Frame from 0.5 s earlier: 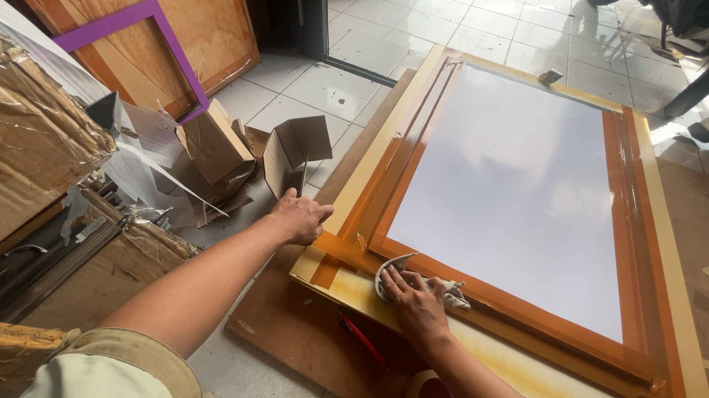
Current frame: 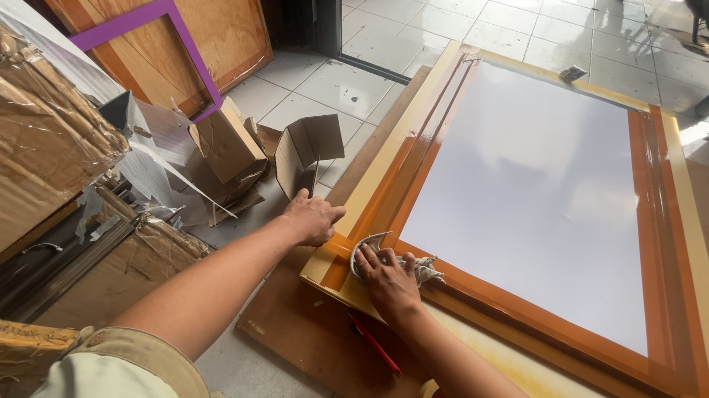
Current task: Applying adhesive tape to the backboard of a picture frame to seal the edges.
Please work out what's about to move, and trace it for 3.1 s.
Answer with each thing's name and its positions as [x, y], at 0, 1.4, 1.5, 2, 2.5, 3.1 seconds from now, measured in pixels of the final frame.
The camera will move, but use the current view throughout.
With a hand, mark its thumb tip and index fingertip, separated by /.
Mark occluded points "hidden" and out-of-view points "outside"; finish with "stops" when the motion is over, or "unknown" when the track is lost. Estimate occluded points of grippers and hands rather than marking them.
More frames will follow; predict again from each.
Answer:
grey cloth rag: [405, 263] [388, 262] [400, 270] [451, 320] stops
red utility knife: [374, 345] [374, 345] [374, 345] [359, 334] [342, 285] [334, 267]
right hand: [375, 275]/[357, 253] [369, 283]/[343, 259] [387, 296]/[356, 269] [362, 350]/[376, 341] [340, 269]/[327, 282] [331, 249]/[323, 265]

